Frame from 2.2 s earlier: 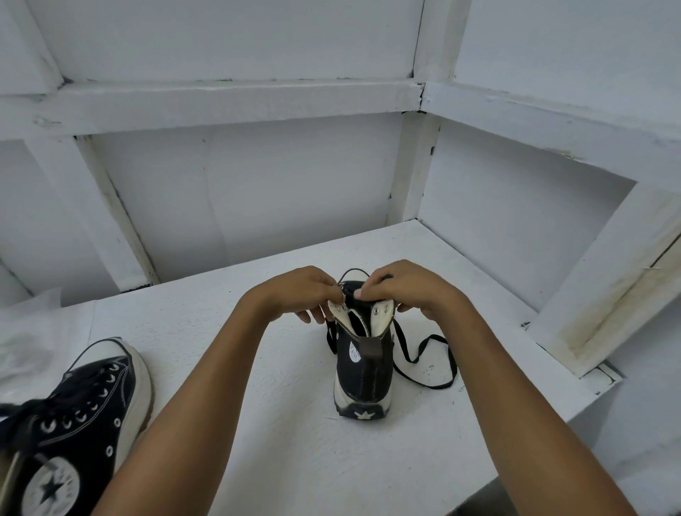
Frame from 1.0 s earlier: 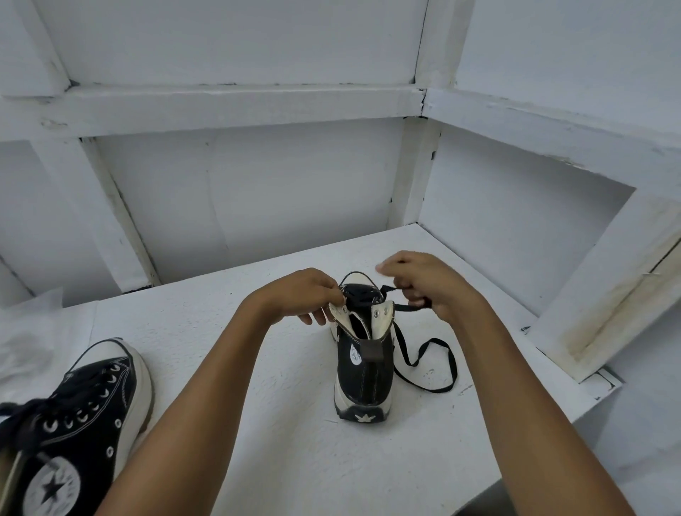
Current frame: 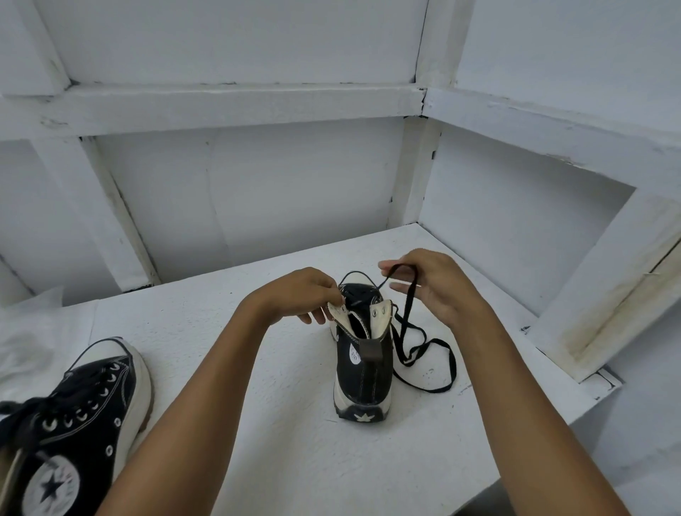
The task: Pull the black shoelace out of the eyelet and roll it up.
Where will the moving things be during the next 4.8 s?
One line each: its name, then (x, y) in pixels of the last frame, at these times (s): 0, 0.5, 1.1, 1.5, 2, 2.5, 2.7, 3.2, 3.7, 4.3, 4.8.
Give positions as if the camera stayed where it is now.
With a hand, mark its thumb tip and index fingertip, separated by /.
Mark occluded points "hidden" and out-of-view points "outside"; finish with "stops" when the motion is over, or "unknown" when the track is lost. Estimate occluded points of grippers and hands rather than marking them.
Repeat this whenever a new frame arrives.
black shoelace: (408, 325) (416, 347) (414, 349) (406, 344) (407, 342) (327, 293) (400, 336) (342, 267) (317, 321) (315, 315) (307, 319)
left hand: (338, 297)/(338, 310) (351, 295)/(352, 294) (371, 300)/(364, 297) (323, 274)/(325, 275) (372, 295)/(365, 296) (343, 246)/(329, 254) (379, 304)/(365, 305) (329, 234)/(324, 243) (320, 289)/(320, 287) (322, 269)/(320, 280) (352, 289)/(339, 302)
right hand: (398, 261)/(391, 265) (368, 283)/(391, 299) (387, 311)/(396, 315) (383, 309)/(395, 310) (387, 309)/(393, 309) (385, 308)/(392, 311) (384, 307)/(390, 311) (384, 307)/(392, 310) (382, 308)/(391, 307) (384, 308)/(386, 300) (359, 300)/(351, 296)

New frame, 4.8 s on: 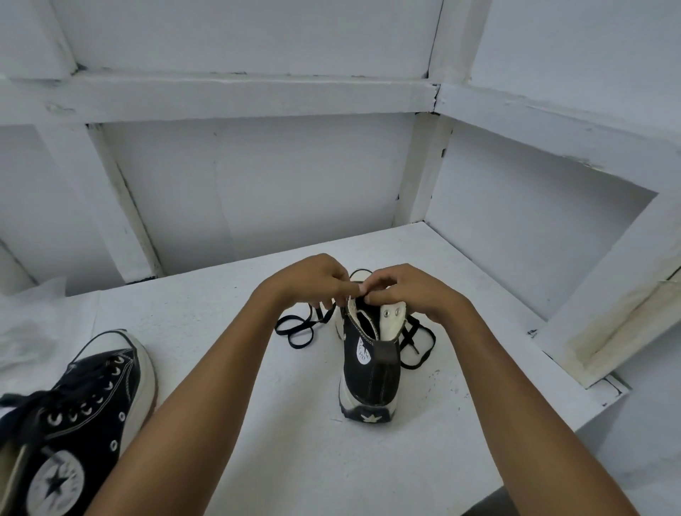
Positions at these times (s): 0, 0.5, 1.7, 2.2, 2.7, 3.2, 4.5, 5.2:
black shoelace: (314, 317) (405, 303) (411, 327) (407, 309) (412, 322) (416, 323) (421, 355) (418, 349)
left hand: (361, 288)/(347, 300) (353, 294)/(347, 306) (351, 292)/(347, 303) (348, 293)/(346, 304) (348, 292)/(347, 304) (351, 293)/(346, 303) (370, 297)/(365, 293) (358, 279)/(366, 279)
right hand: (367, 300)/(359, 295) (420, 279)/(417, 278) (380, 279)/(383, 286) (410, 246)/(416, 253) (396, 277)/(404, 292) (426, 276)/(432, 285) (368, 299)/(412, 307) (392, 306)/(402, 310)

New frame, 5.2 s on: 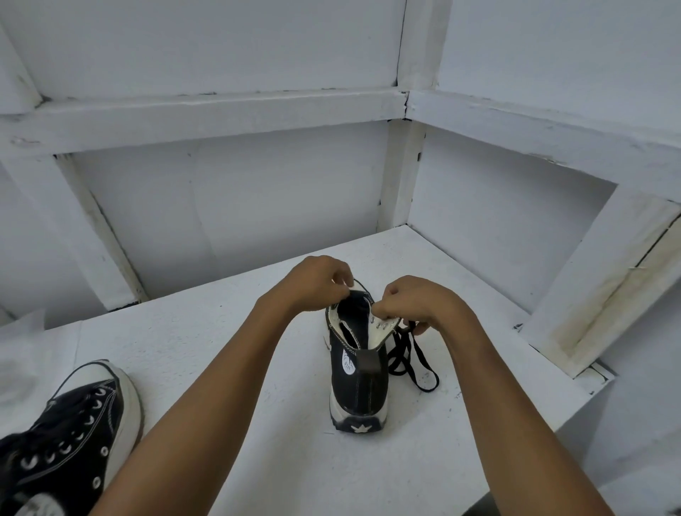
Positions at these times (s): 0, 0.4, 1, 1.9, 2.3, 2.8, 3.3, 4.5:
black shoelace: (405, 353) (408, 356) (403, 350) (400, 348) (403, 350) (303, 303) (288, 340) (400, 344)
left hand: (341, 288)/(350, 287) (366, 311)/(361, 310) (353, 284)/(342, 282) (348, 283)/(339, 277) (358, 290)/(354, 297) (321, 265)/(306, 288) (347, 298)/(331, 307) (333, 298)/(330, 308)
right hand: (376, 313)/(386, 315) (371, 312)/(387, 319) (378, 315)/(380, 319) (372, 312)/(379, 311) (373, 311)/(379, 314) (373, 311)/(380, 309) (352, 300)/(345, 297) (351, 294)/(353, 295)

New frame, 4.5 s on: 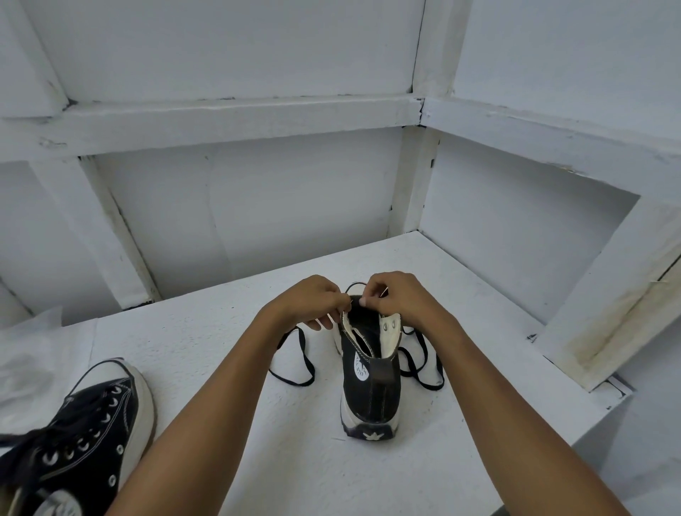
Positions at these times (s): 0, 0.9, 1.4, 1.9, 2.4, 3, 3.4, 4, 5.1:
black shoelace: (413, 351) (326, 348) (399, 306) (417, 343) (418, 330) (424, 358) (424, 357) (424, 357) (421, 348)
left hand: (346, 303)/(343, 313) (348, 303)/(344, 313) (347, 302)/(345, 312) (346, 302)/(344, 312) (347, 303)/(345, 313) (357, 300)/(359, 292) (377, 305)/(370, 304) (372, 302)/(367, 300) (377, 305)/(373, 303)
right hand: (364, 299)/(365, 301) (354, 312)/(357, 309) (410, 251)/(410, 254) (364, 296)/(373, 303) (425, 258)/(437, 273) (369, 305)/(396, 316) (390, 312)/(402, 324) (391, 312)/(404, 321) (391, 311)/(397, 320)

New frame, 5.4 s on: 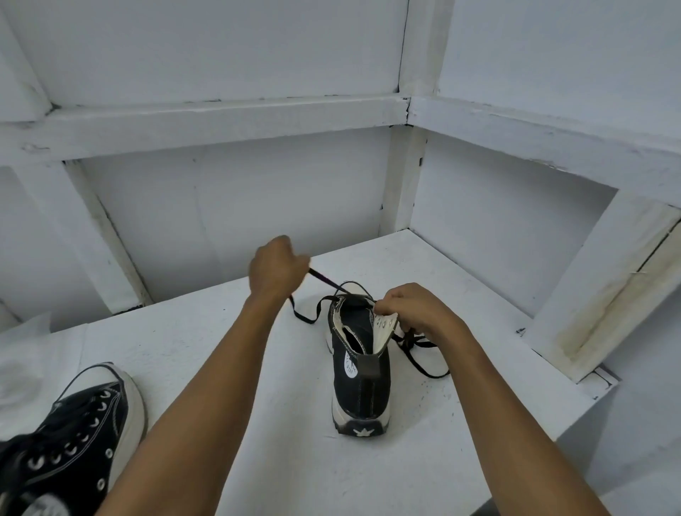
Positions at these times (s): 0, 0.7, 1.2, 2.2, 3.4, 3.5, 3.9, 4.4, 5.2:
black shoelace: (325, 298) (412, 341) (297, 291) (314, 302) (303, 315) (298, 319) (303, 311) (294, 323) (286, 331)
left hand: (296, 258)/(290, 261) (364, 295)/(360, 296) (274, 244)/(268, 254) (324, 233)/(321, 247) (328, 296)/(311, 299) (331, 304)/(320, 308) (305, 256)/(304, 262) (327, 294)/(323, 300) (326, 295)/(323, 300)
right hand: (379, 308)/(388, 315) (380, 307)/(388, 316) (378, 309)/(389, 312) (351, 264)/(358, 275) (368, 303)/(377, 303) (356, 286)/(369, 301) (373, 278)/(368, 302) (374, 285)/(370, 305) (373, 303)/(378, 304)

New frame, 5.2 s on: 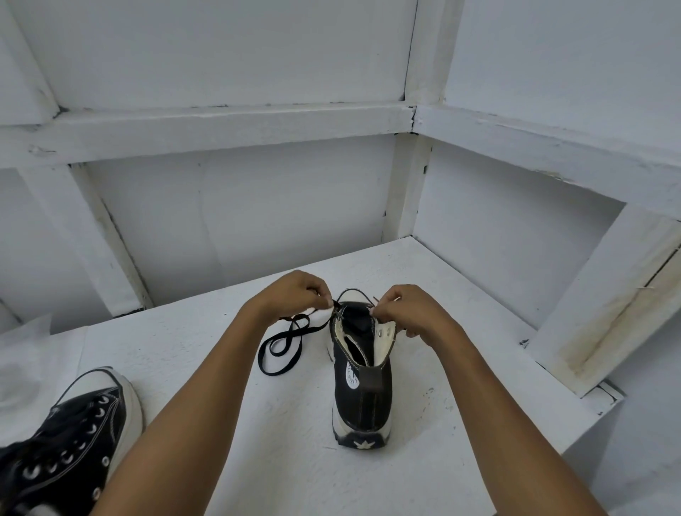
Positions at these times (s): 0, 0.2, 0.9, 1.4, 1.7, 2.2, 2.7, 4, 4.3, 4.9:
black shoelace: (287, 338) (290, 332) (282, 333) (270, 339) (263, 333) (285, 345) (325, 421) (464, 336) (457, 359) (530, 319)
left hand: (328, 302)/(325, 307) (305, 259)/(306, 266) (298, 269)/(300, 274) (312, 239)/(309, 247) (314, 220)/(311, 226) (355, 275)/(342, 292) (405, 301)/(397, 314) (439, 393)/(420, 422) (446, 294)/(437, 305) (478, 399)/(440, 408)
right hand: (376, 311)/(380, 312) (376, 312)/(381, 317) (376, 310)/(380, 313) (332, 250)/(327, 245) (338, 243)/(321, 262) (400, 199)/(374, 185) (449, 310)/(404, 401) (544, 255)/(432, 262) (487, 290)/(402, 364) (607, 276)/(498, 257)

